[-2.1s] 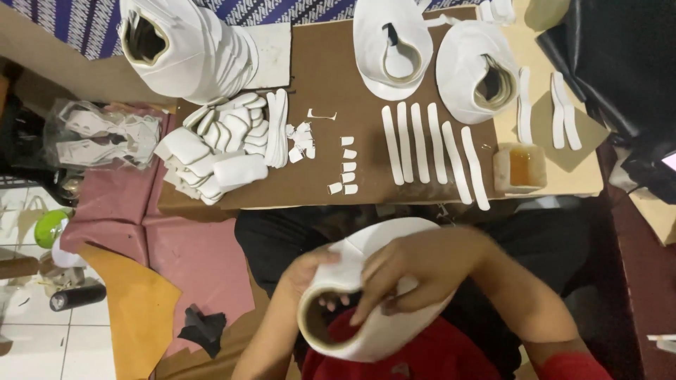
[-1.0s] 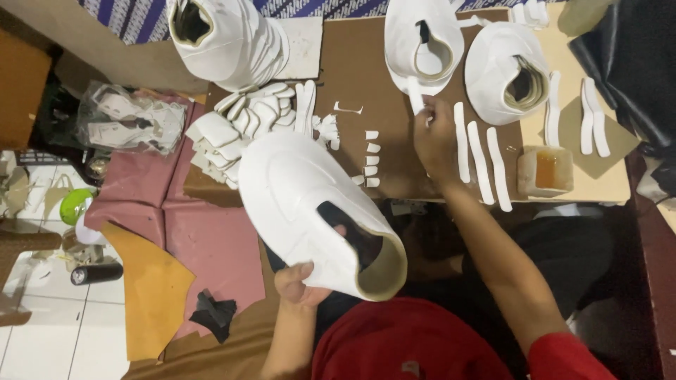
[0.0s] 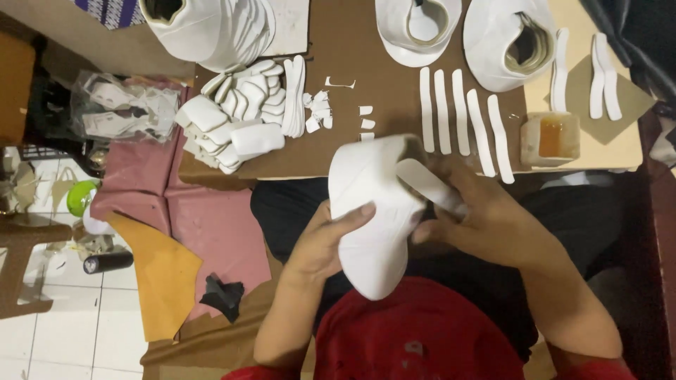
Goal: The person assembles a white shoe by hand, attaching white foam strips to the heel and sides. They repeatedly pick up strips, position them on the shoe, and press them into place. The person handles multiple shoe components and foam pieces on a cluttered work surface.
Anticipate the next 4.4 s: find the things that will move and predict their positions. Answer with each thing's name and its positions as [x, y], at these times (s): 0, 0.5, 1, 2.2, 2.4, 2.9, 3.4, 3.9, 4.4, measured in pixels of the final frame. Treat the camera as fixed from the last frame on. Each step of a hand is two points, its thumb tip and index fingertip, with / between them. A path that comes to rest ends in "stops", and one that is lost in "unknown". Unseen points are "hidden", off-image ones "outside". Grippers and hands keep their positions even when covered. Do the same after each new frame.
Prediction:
white shoe upper: [375, 214] [396, 213] [398, 216] [383, 214] [366, 232] [347, 247] [336, 245] [350, 215] [333, 233]
long white strap: [433, 188] [454, 229] [457, 219] [435, 228] [414, 239] [383, 209] [359, 200] [378, 161] [345, 177]
long white strap: [427, 110] [427, 110] [427, 110] [427, 110] [427, 110] [427, 110] [409, 83] [402, 113] [396, 117]
left hand: [374, 211]/[386, 189] [394, 221]/[397, 200] [409, 239]/[401, 227] [401, 248]/[392, 239] [380, 257]/[385, 266] [338, 242]/[330, 206] [307, 237]/[313, 207] [317, 205]/[319, 176] [296, 221]/[300, 193]
right hand: [408, 237]/[422, 176] [444, 247]/[438, 236] [444, 245]/[438, 233] [413, 242]/[421, 234] [393, 256]/[401, 248] [406, 158]/[413, 157] [415, 106]/[426, 92] [414, 101]/[430, 95] [403, 109]/[415, 100]

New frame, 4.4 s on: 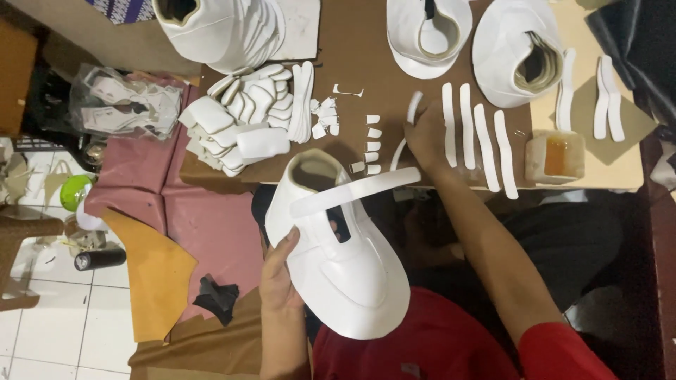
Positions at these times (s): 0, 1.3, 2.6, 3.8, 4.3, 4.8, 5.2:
white shoe upper: [338, 245] [402, 228] [400, 233] [371, 235] [393, 244] [393, 228] [392, 229]
long white strap: [356, 190] [462, 211] [443, 197] [407, 194] [432, 204] [450, 208] [450, 209]
long white strap: [407, 132] [443, 254] [458, 226] [469, 230] [455, 237] [448, 244] [449, 244]
left hand: [302, 232]/[306, 203] [417, 272]/[411, 234] [404, 226]/[386, 182] [382, 214]/[371, 172] [403, 235]/[395, 191] [419, 262]/[409, 232] [412, 246]/[406, 225]
right hand: [410, 120]/[422, 112] [442, 266]/[439, 252] [434, 231]/[437, 237] [529, 263]/[515, 259] [474, 263]/[442, 225] [433, 250]/[436, 232] [425, 255]/[428, 235]

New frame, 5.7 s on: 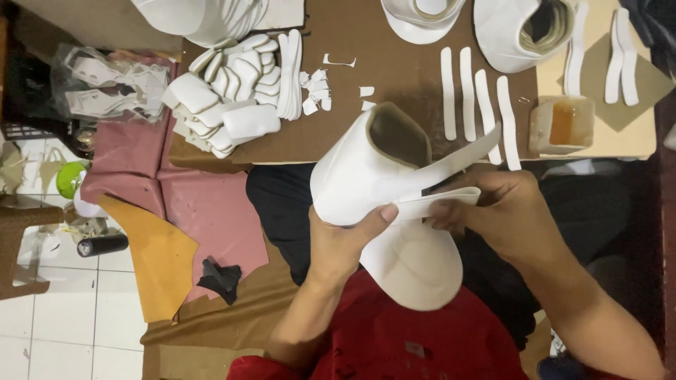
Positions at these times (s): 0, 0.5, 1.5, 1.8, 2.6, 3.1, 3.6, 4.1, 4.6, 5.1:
white shoe upper: [387, 205] [380, 221] [391, 205] [387, 205] [383, 191] [362, 179] [395, 222] [348, 245] [319, 232] [377, 147]
long white strap: [446, 167] [438, 185] [446, 218] [443, 219] [422, 190] [358, 141] [422, 285] [370, 291] [341, 271] [449, 191]
long white strap: [438, 201] [435, 223] [420, 238] [424, 237] [426, 215] [379, 163] [423, 259] [370, 263] [338, 247] [433, 171]
small white loop tab: [367, 91] [367, 91] [367, 91] [367, 91] [367, 91] [367, 91] [367, 91] [362, 88] [385, 67] [463, 160]
left hand: [392, 208]/[370, 166] [396, 215]/[380, 163] [408, 233]/[401, 226] [409, 233]/[394, 209] [404, 193]/[373, 149] [312, 188]/[309, 154] [385, 242]/[401, 227] [313, 237]/[331, 215] [284, 226]/[305, 211] [359, 175]/[344, 199]
right hand: [435, 206]/[436, 200] [524, 161]/[450, 145] [431, 225]/[437, 214] [427, 225]/[434, 212] [437, 187]/[436, 175] [423, 194]/[433, 177] [411, 178]/[408, 166] [359, 91]/[358, 80] [380, 66]/[384, 62] [469, 173]/[488, 139]

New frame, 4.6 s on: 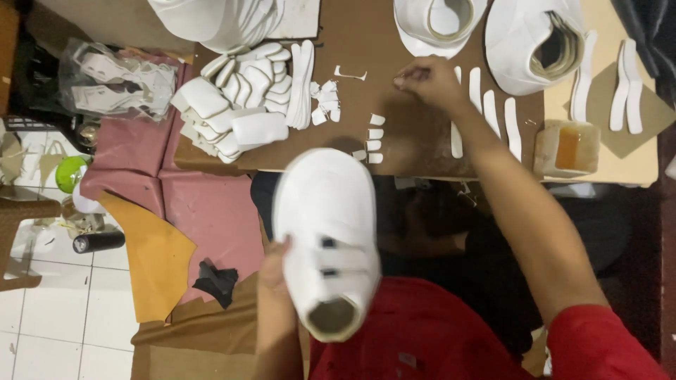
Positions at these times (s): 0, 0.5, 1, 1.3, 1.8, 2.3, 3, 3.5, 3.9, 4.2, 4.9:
white shoe upper: [326, 243] [395, 165] [423, 161] [432, 170] [430, 178] [424, 178] [405, 176] [435, 175] [429, 175] [382, 212] [304, 180]
long white strap: [346, 283] [465, 213] [491, 231] [491, 235] [488, 233] [484, 229] [479, 235] [440, 265] [431, 263] [395, 293] [353, 188]
long white strap: [344, 259] [450, 192] [471, 192] hidden hidden hidden [472, 217] [437, 241] [428, 239] [384, 270] [334, 176]
small white loop tab: [400, 83] [484, 186] [442, 235] [444, 242] [443, 235] [438, 236] [431, 236] [398, 230] [391, 227] [360, 218] [304, 200]
left hand: [292, 235]/[313, 221] [376, 192]/[358, 214] [407, 213]/[410, 232] [417, 218]/[418, 236] [421, 226]/[420, 234] [432, 244]/[400, 239] [425, 234]/[416, 193] [394, 239]/[394, 171] [390, 235]/[394, 162] [367, 262]/[375, 207] [295, 208]/[303, 176]
right hand: [396, 82]/[399, 78] [488, 197]/[508, 166] [454, 240]/[464, 227] [457, 254]/[456, 238] [455, 238]/[467, 227] [452, 238]/[460, 223] [435, 288]/[453, 194] [469, 244]/[464, 199] [461, 254]/[461, 220] [441, 275]/[427, 250] [369, 119]/[369, 111]

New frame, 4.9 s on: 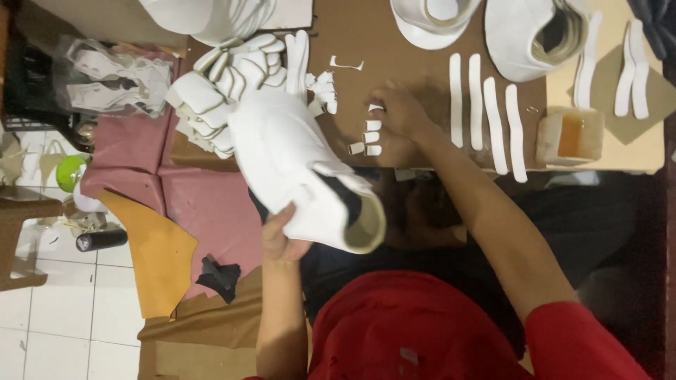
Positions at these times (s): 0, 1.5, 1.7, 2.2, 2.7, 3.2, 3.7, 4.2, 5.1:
white shoe upper: [301, 174] [391, 145] [394, 146] [390, 143] [372, 147] [386, 172] [510, 168] outside outside
long white strap: [351, 182] [484, 190] [486, 191] [495, 192] [496, 190] [496, 191] outside outside outside
long white strap: [332, 170] [476, 176] [478, 178] [485, 178] [484, 177] [480, 181] outside outside outside
small white loop tab: [301, 195] [440, 201] [444, 204] [445, 206] [433, 204] [446, 207] [590, 194] outside outside
small white loop tab: [375, 108] [453, 238] [457, 239] [469, 236] [470, 230] [481, 228] [669, 253] outside outside
left hand: [292, 204]/[300, 170] [416, 232]/[420, 208] [419, 233]/[415, 224] [423, 236]/[404, 238] [432, 233]/[421, 211] [439, 242]/[414, 214] [596, 235]/[604, 174] outside outside
right hand: [367, 111]/[366, 103] [457, 238]/[465, 218] [459, 238]/[468, 221] [460, 239]/[470, 221] [451, 235]/[468, 219] [451, 229]/[458, 194] outside outside outside

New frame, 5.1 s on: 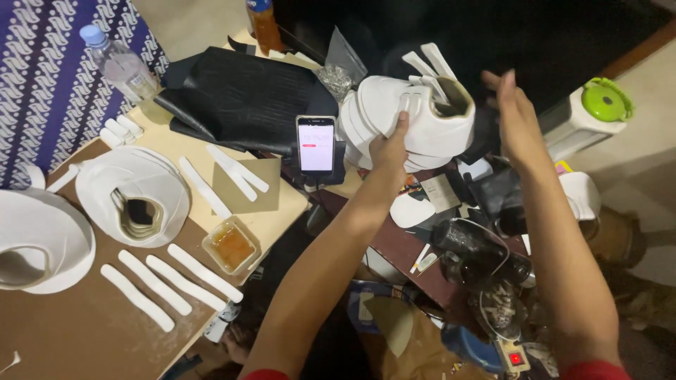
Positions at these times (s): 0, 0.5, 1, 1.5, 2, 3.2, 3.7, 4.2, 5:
white shoe upper: [417, 114] [400, 121] [400, 121] [400, 121] hidden hidden hidden hidden hidden
long white strap: [438, 63] [425, 83] hidden hidden hidden hidden hidden hidden hidden
long white strap: [420, 68] [405, 85] hidden hidden hidden hidden hidden hidden hidden
long white strap: [137, 298] [137, 298] [137, 298] [137, 298] hidden [42, 329] outside outside outside
white shoe upper: [34, 237] [34, 237] [34, 237] outside outside outside outside outside outside
left hand: [402, 112]/[403, 131] [404, 144]/[410, 145] [261, 303]/[270, 285] [30, 291]/[17, 278] outside outside outside outside outside
right hand: [513, 76]/[483, 75] [429, 152]/[445, 113] unknown

